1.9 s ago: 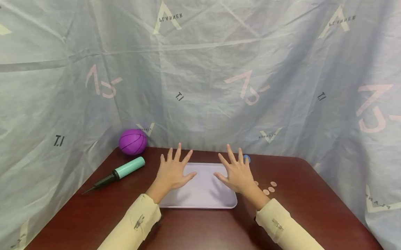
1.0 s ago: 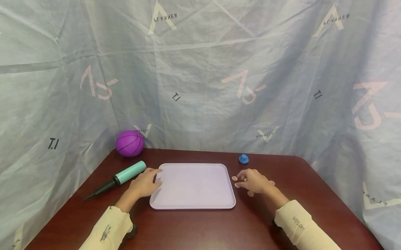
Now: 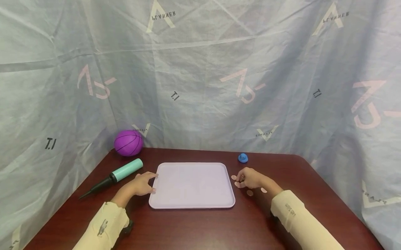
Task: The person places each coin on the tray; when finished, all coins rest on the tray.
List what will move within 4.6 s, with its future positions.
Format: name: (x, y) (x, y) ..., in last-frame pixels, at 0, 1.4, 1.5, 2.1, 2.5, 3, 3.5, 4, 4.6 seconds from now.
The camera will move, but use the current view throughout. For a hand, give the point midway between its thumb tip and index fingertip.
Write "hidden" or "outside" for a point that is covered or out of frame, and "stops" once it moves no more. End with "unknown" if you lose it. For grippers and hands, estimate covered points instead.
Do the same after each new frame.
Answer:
copper coin: (237, 184) (238, 183) (238, 183) (235, 180) (228, 178) (219, 175) (208, 176) (199, 176) (191, 176)
right hand: (238, 184) (240, 185) (240, 185) (235, 181) (228, 178) (220, 175) (209, 176) (200, 176) (192, 176)

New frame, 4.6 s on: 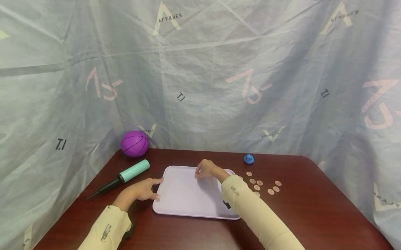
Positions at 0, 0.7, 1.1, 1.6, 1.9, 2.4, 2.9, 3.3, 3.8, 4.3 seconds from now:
copper coin: (197, 176) (189, 176) (183, 175) (180, 174) stops
right hand: (198, 177) (191, 176) (185, 175) (182, 174) (181, 174) (188, 175) (201, 172) (216, 173) (239, 175) (241, 177)

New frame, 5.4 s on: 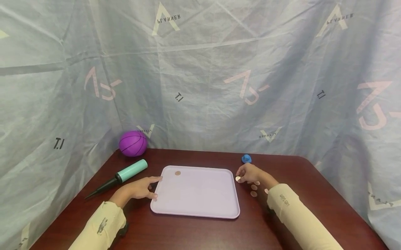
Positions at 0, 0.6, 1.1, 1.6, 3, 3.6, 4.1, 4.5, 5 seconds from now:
copper coin: (238, 178) (239, 179) (239, 179) (233, 172) (209, 171) (200, 175) (196, 175) (195, 175) (191, 174)
right hand: (239, 179) (240, 181) (240, 181) (235, 173) (210, 172) (202, 176) (197, 176) (196, 176) (193, 175)

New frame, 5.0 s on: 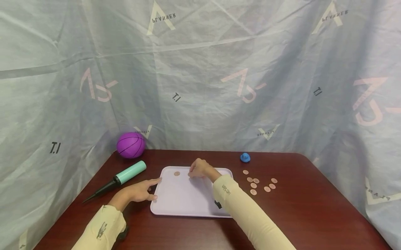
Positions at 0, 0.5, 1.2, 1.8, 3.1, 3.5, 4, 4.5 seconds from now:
right hand: (192, 175) (189, 174) (188, 174) (199, 174) (252, 190) stops

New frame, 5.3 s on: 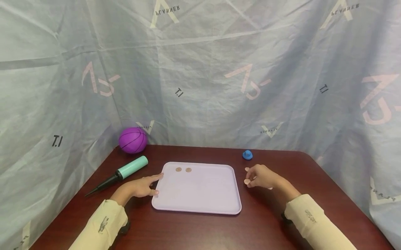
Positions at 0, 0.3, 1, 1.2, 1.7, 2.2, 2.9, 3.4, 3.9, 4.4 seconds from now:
copper coin: (247, 181) (239, 175) (223, 170) (219, 170) (209, 171) (204, 171) (199, 170) stops
right hand: (249, 183) (241, 177) (223, 172) (220, 171) (212, 172) (206, 172) (200, 171) (199, 171) (203, 171) (228, 168)

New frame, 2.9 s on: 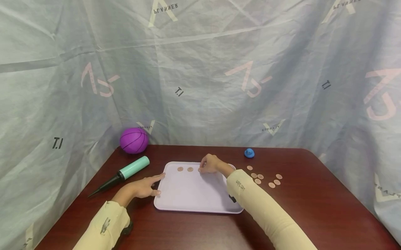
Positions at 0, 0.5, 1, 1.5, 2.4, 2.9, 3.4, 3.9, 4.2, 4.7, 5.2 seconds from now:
right hand: (202, 170) (201, 170) (205, 170) (229, 167) (260, 181) (260, 183) (259, 184) (259, 183) (259, 183) (261, 186) (254, 181)

